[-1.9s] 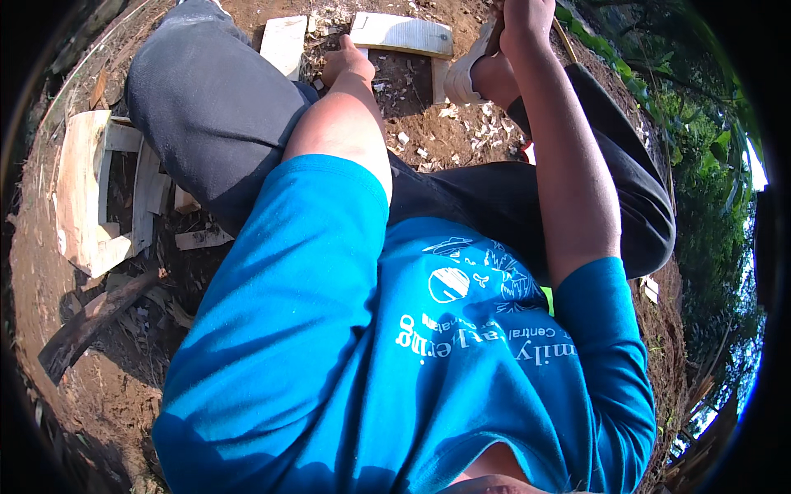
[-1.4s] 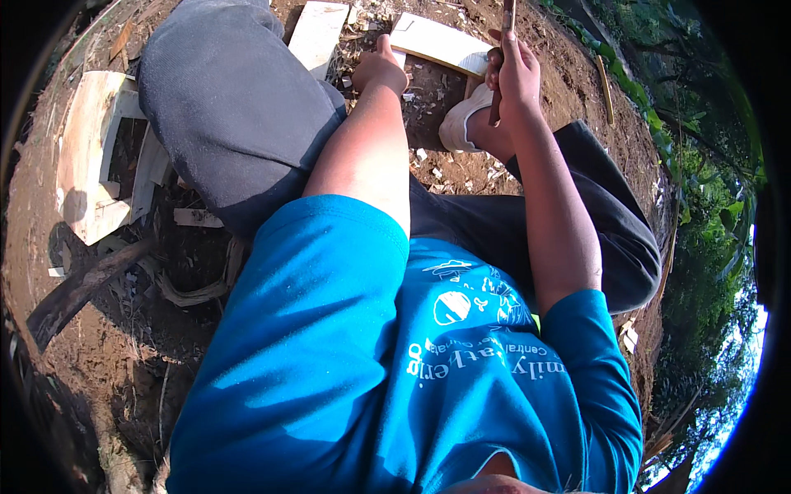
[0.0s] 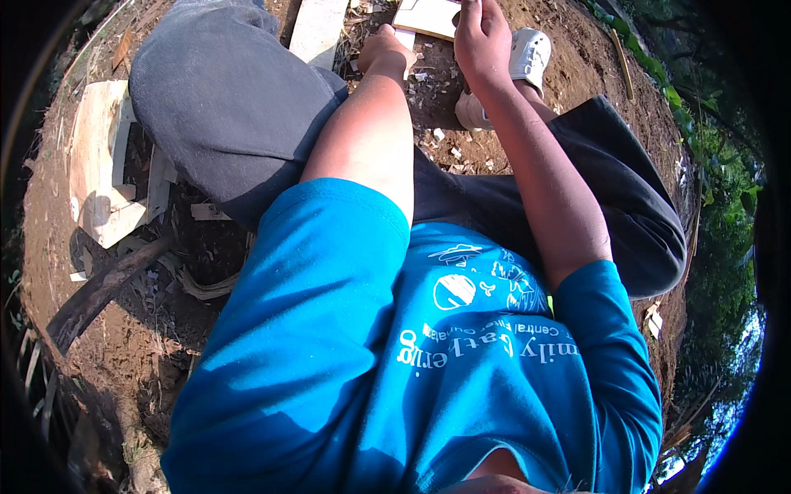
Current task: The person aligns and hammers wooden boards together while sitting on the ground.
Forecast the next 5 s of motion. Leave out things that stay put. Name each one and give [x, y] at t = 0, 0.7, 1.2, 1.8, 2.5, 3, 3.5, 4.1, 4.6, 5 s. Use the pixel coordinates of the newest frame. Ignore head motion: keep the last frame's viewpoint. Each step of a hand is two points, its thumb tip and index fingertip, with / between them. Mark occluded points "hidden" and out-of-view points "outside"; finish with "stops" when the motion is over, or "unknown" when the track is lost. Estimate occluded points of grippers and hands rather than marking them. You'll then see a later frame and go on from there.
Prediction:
hammer with wooden handle: [473, 6] [442, 15] outside [453, 13] [447, 10] [460, 10] [458, 11] [451, 14] [451, 18] [466, 10]
left hand: [412, 59]/[386, 36] [404, 58]/[383, 39] [407, 60]/[384, 39] [407, 59]/[377, 23] [410, 60]/[386, 23] [419, 55]/[390, 15] stops
right hand: outside [446, 25]/[446, 37] outside [454, 17]/[438, 24] [448, 19]/[436, 28] [461, 24]/[448, 34] [458, 23]/[445, 34] [451, 28]/[441, 41] [452, 37]/[446, 47] [465, 11]/[451, 13]

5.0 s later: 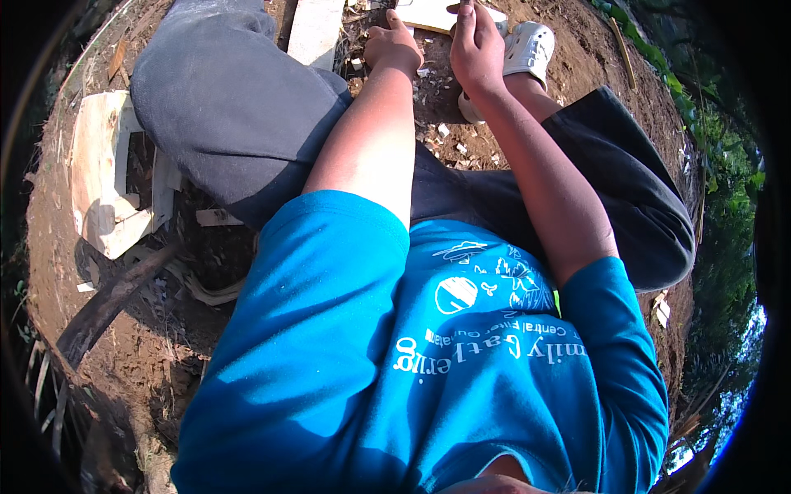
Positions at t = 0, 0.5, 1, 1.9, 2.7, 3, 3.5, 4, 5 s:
hammer with wooden handle: [467, 5] [432, 10] outside outside [434, 2] [434, 3] [430, 16] outside outside
right hand: [466, 6]/[451, 8] [438, 28]/[442, 38] [444, 18]/[447, 24] [455, 12]/[454, 12] [437, 27]/[444, 30] [437, 22]/[446, 28] [431, 31]/[442, 36] [440, 22]/[448, 24] [441, 10]/[449, 11]

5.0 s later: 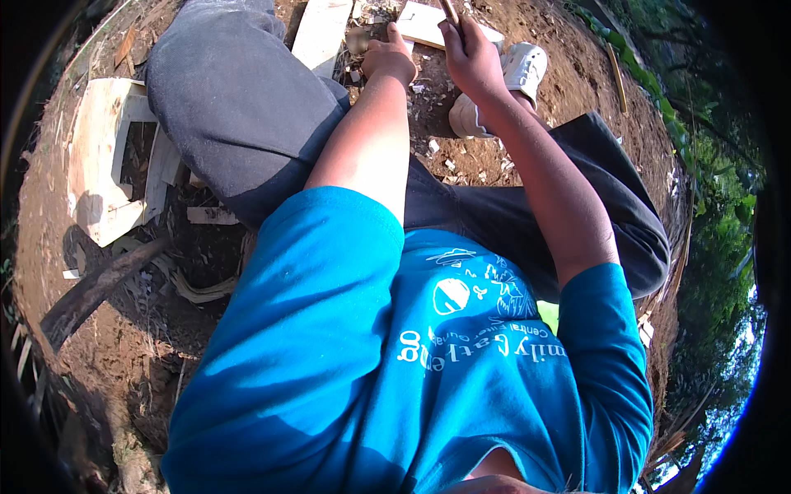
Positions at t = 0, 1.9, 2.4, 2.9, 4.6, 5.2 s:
hammer with wooden handle: [450, 14] hidden hidden [685, 215] [482, 51] [476, 47]
wide wooden board with nail: [436, 27] [459, 41] [472, 45] [455, 39] [458, 44] [459, 50]
narrow wooden slat: [408, 48] [383, 105] [443, 109] [544, 68] stops
narrow wooden slat: hidden [459, 19] [471, 22] [462, 15] outside outside
left hand: [407, 68]/[384, 26] [402, 64]/[356, 28] [390, 89]/[407, 86] [367, 31]/[413, 44] [400, 53]/[420, 21] [398, 60]/[425, 26]

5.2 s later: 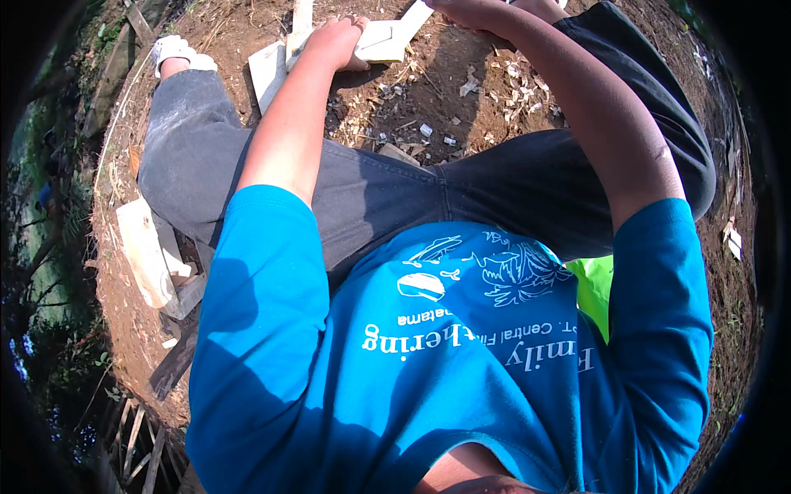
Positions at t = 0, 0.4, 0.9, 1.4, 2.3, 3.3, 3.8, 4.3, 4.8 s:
hammer with wooden handle: [407, 16] [401, 16] [433, 5] hidden hidden hidden [415, 26] outside outside
wide wooden board with nail: [368, 42] [360, 45] [363, 44] [366, 45] [355, 49] [361, 50] [361, 53] [341, 46] [357, 55]
narrow wooden slat: [302, 20] [296, 28] [296, 28] [296, 28] [296, 28] [296, 28] [296, 28] [307, 10] [313, 8]
left hand: [355, 65]/[359, 21] [352, 64]/[356, 25] [353, 64]/[358, 23] [357, 65]/[364, 21] [346, 67]/[355, 28] [347, 70]/[358, 26] [345, 71]/[356, 31] [334, 67]/[347, 20] [337, 73]/[360, 30]
right hand: [420, 3]/[424, 2] [423, 7]/[425, 5] outside outside outside/[436, 4] [434, 16]/[438, 20] [440, 14]/[439, 14] [418, 3]/[443, 5] [399, 10]/outside

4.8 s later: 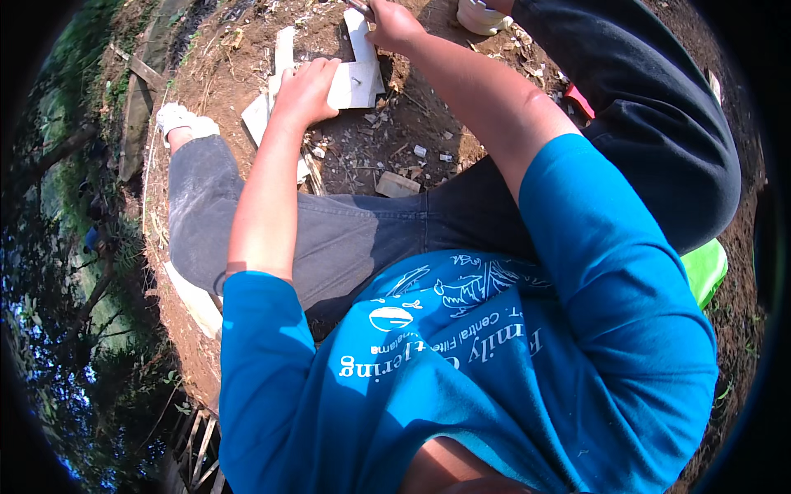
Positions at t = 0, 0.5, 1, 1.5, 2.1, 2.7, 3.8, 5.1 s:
hammer with wooden handle: [362, 7] [369, 6] [386, 9] [388, 16] [389, 20] [387, 16] [405, 17] [380, 47]
wide wooden board with nail: [342, 85] [348, 66] stops
narrow wooden slat: [362, 43] [350, 29] [348, 32] [347, 35] [351, 35] [350, 35] [334, 44] [334, 44]
narrow wooden slat: [284, 52] [273, 65] [270, 68] [269, 72] [270, 71] [268, 77] [272, 108] [272, 108]
left hand: [329, 107]/[337, 60] [345, 93]/[329, 49] [349, 92]/[336, 53] [357, 89]/[344, 48] [355, 91]/[344, 46] [356, 88]/[345, 43] [352, 74]/[333, 48] [369, 92]/[321, 49]
right hand: [371, 26]/[370, 12] [365, 14]/[368, 5] [367, 21]/[387, 11] [367, 36]/[390, 21] [366, 39]/[388, 23] [370, 39]/[393, 29] [407, 53]/[415, 56] [397, 57]/[412, 62]

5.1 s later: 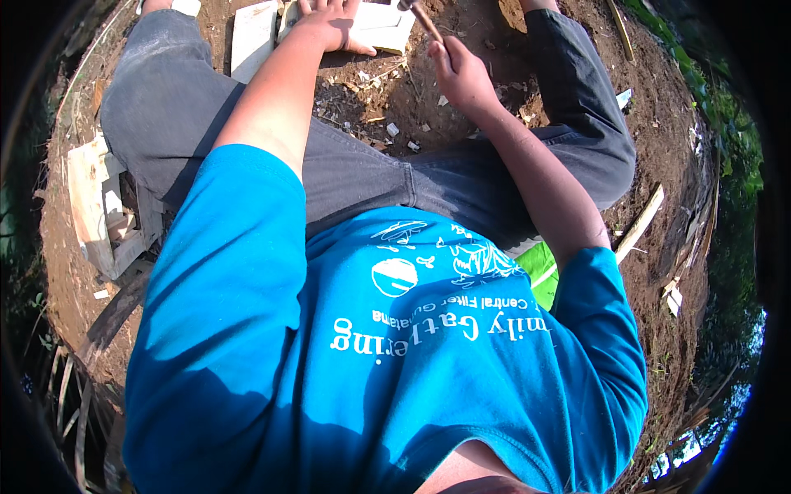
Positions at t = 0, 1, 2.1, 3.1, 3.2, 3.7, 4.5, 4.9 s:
hammer with wooden handle: [428, 23] [472, 7] [427, 17] [431, 25] [434, 23] outside outside outside
right hand: [438, 41]/[441, 51] [454, 38]/[458, 49] [432, 30]/[443, 45] [432, 45]/[447, 60] [432, 44]/[448, 63] outside/[492, 5] outside/[481, 5] outside/[475, 14]

